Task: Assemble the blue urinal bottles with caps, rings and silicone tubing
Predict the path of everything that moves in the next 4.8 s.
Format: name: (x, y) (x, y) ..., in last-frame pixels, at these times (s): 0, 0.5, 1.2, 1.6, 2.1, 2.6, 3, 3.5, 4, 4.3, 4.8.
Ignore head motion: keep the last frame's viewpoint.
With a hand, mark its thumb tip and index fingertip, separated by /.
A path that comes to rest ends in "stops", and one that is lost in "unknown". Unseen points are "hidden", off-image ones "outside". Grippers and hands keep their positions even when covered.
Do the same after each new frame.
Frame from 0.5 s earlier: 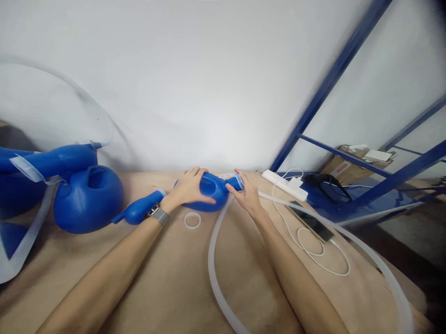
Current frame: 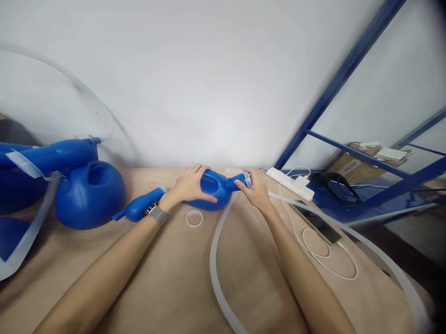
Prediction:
blue urinal bottle: (211, 190) (203, 187) (193, 186) stops
white plastic ring: (194, 218) (194, 218) (233, 178) (224, 177) (233, 173) (223, 178) (223, 179) (221, 181) (225, 179) stops
translucent corrugated tube with cap: (213, 263) (210, 261) (210, 261) (210, 261) (210, 261) (210, 261) (210, 261) (210, 261) (210, 261) (210, 261) (208, 255)
left hand: (217, 201)/(211, 171) (208, 197)/(204, 168) (197, 189)/(191, 169) (198, 189)/(191, 168) (198, 189)/(191, 167) (198, 190)/(192, 168) stops
right hand: (233, 180)/(239, 172) (211, 202)/(209, 202) (233, 173)/(231, 164) (223, 181)/(217, 171) (228, 173)/(233, 177) (223, 184)/(218, 171) (220, 184)/(217, 170) (209, 167)/(205, 178) (218, 159)/(211, 159) (228, 156)/(217, 157) (235, 171)/(239, 171)

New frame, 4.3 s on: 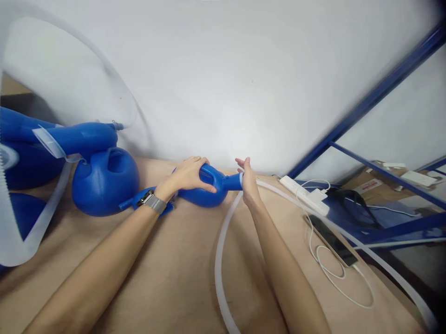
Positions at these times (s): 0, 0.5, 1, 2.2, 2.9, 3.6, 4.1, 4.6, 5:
blue urinal bottle: (206, 187) (210, 188) (209, 189) (207, 193) (207, 195) (203, 195) (203, 196) (206, 196) (208, 205)
translucent corrugated tube with cap: (218, 264) (218, 261) (219, 266) (215, 263) (212, 263) (209, 264) (209, 266) (206, 267) (203, 286)
left hand: (217, 193)/(208, 170) (218, 191)/(208, 169) (219, 190)/(208, 169) (223, 169)/(209, 176) (230, 179)/(207, 180) (227, 178)/(208, 179) (228, 180)/(207, 180) (226, 183)/(207, 179) (220, 182)/(212, 169)
right hand: (248, 159)/(234, 158) (252, 176)/(255, 176) (241, 188)/(242, 170) (230, 180)/(233, 164) (231, 176)/(232, 176) (230, 175)/(231, 178) (246, 189)/(242, 176) (242, 187)/(240, 174) (242, 195)/(238, 190)

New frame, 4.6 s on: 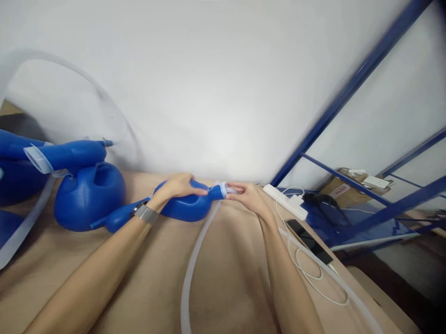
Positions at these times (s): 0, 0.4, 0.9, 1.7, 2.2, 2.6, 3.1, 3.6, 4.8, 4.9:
blue urinal bottle: (186, 202) (187, 210) (170, 206) stops
blue funnel receiver with handle: (122, 217) (122, 217) (130, 219) (133, 184) (182, 220) (185, 217) (188, 214) (168, 188) (158, 210) (149, 206)
translucent corrugated tube with cap: (189, 274) (185, 291) (218, 292) (256, 317) (262, 328) outside (270, 329) (266, 311) (244, 326) (240, 327)
small metal wire hose clamp: hidden hidden hidden hidden hidden hidden hidden (242, 197) (237, 254) (235, 255)
left hand: (209, 192)/(192, 189) (203, 191)/(197, 179) (137, 234)/(145, 204) (133, 175)/(122, 147) (163, 226)/(170, 195) unknown
right hand: (223, 195)/(223, 183) (224, 203)/(221, 198) (216, 218)/(214, 214) (200, 202)/(193, 191) (238, 181)/(230, 204) (245, 183)/(245, 215) (239, 188)/(242, 217) (241, 204)/(240, 184) (220, 204)/(213, 238) (220, 207)/(215, 240)

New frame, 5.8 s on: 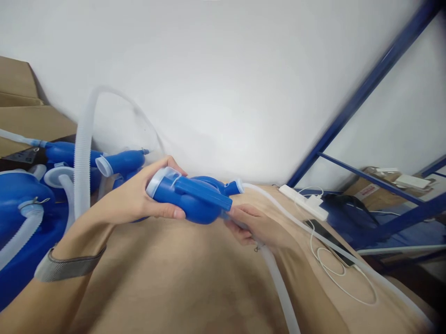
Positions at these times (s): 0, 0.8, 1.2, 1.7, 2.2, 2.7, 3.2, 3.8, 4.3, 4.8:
blue funnel receiver with handle: (191, 198) (191, 192) (156, 160) (183, 190) (177, 177) (158, 173) (158, 175) (156, 192) (185, 165) (193, 157)
translucent corrugated tube with cap: (282, 289) (252, 287) (231, 270) (238, 288) (232, 277) (236, 282) (219, 284) (210, 303) (178, 293) (183, 283)
small metal wire hose clamp: (260, 247) (244, 254) (225, 223) (231, 246) (230, 241) (230, 251) (218, 251) (206, 278) (184, 252) (189, 245)
left hand: (186, 212)/(181, 178) (186, 205)/(180, 171) (157, 176)/(141, 143) (170, 202)/(166, 168) (172, 189)/(167, 155) (149, 182)/(151, 155) (146, 184)/(151, 156) (142, 199)/(155, 165) (197, 175)/(193, 174) (207, 200)/(199, 176)
right hand: (224, 203)/(236, 225) (248, 186)/(223, 197) (223, 232)/(217, 218) (226, 199)/(226, 193) (225, 254)/(207, 218) (232, 249)/(217, 245) (222, 250)/(213, 238) (206, 277)/(209, 270) (179, 254)/(191, 247) (183, 244)/(195, 244)

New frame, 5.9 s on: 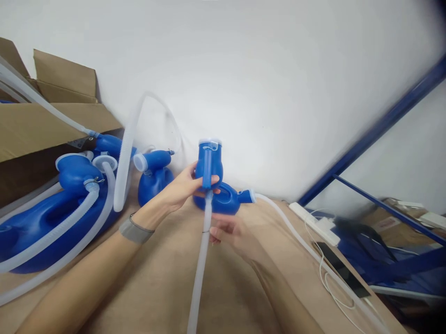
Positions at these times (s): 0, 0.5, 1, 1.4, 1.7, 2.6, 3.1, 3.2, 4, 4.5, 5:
blue funnel receiver with handle: (209, 166) (225, 179) (224, 176) (228, 176) (225, 177) (226, 180) (231, 183) (228, 181) (232, 186) (228, 182) (222, 179)
translucent corrugated tube with cap: (199, 274) (196, 279) (202, 280) (201, 279) (207, 283) (214, 285) (215, 288) (217, 289) (208, 290) (209, 287) (221, 287)
small metal wire hose clamp: (206, 232) (220, 213) (223, 210) (227, 209) hidden hidden hidden hidden hidden hidden (237, 210)
left hand: (224, 179)/(214, 170) (238, 201)/(227, 180) (236, 189)/(228, 178) (230, 192)/(233, 183) (224, 191)/(237, 190) (230, 191)/(239, 189) (237, 201)/(250, 195) (235, 200)/(248, 196) (238, 206)/(248, 193) (233, 192)/(245, 193) (224, 180)/(235, 183)
right hand: (210, 229)/(201, 219) (221, 211)/(216, 205) (225, 207)/(229, 184) (227, 208)/(228, 194) (229, 209)/(234, 199) (234, 202)/(233, 190) (235, 212)/(238, 189) (236, 210)/(234, 196) (236, 210)/(238, 190) (234, 211)/(240, 184) (237, 209)/(233, 183)

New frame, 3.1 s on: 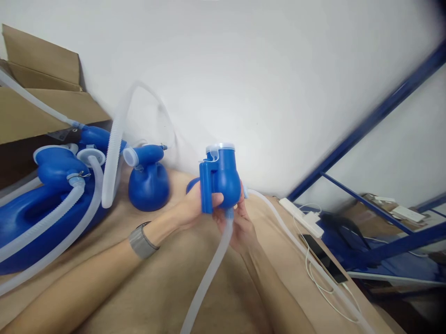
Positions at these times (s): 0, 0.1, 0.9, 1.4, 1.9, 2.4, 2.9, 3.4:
blue funnel receiver with handle: (224, 178) (222, 176) (225, 181) (221, 177) (215, 175) (216, 173) (211, 168) hidden
translucent corrugated tube with cap: (207, 280) (209, 280) (200, 282) (202, 279) (213, 279) (200, 276) (195, 272) hidden
small metal wire hose clamp: hidden hidden hidden hidden (230, 204) (222, 202) (216, 197) hidden
left hand: (230, 195)/(242, 189) (228, 194)/(241, 190) (230, 200)/(241, 188) (226, 187)/(238, 187) (217, 175)/(228, 178) (214, 169)/(228, 179) (218, 166)/(220, 177) unknown
right hand: (227, 207)/(231, 184) (229, 204)/(227, 191) (228, 204)/(231, 186) (227, 205)/(233, 179) (230, 204)/(226, 179) (224, 203)/(225, 175) (220, 203)/(214, 195) (234, 280)/(216, 244)

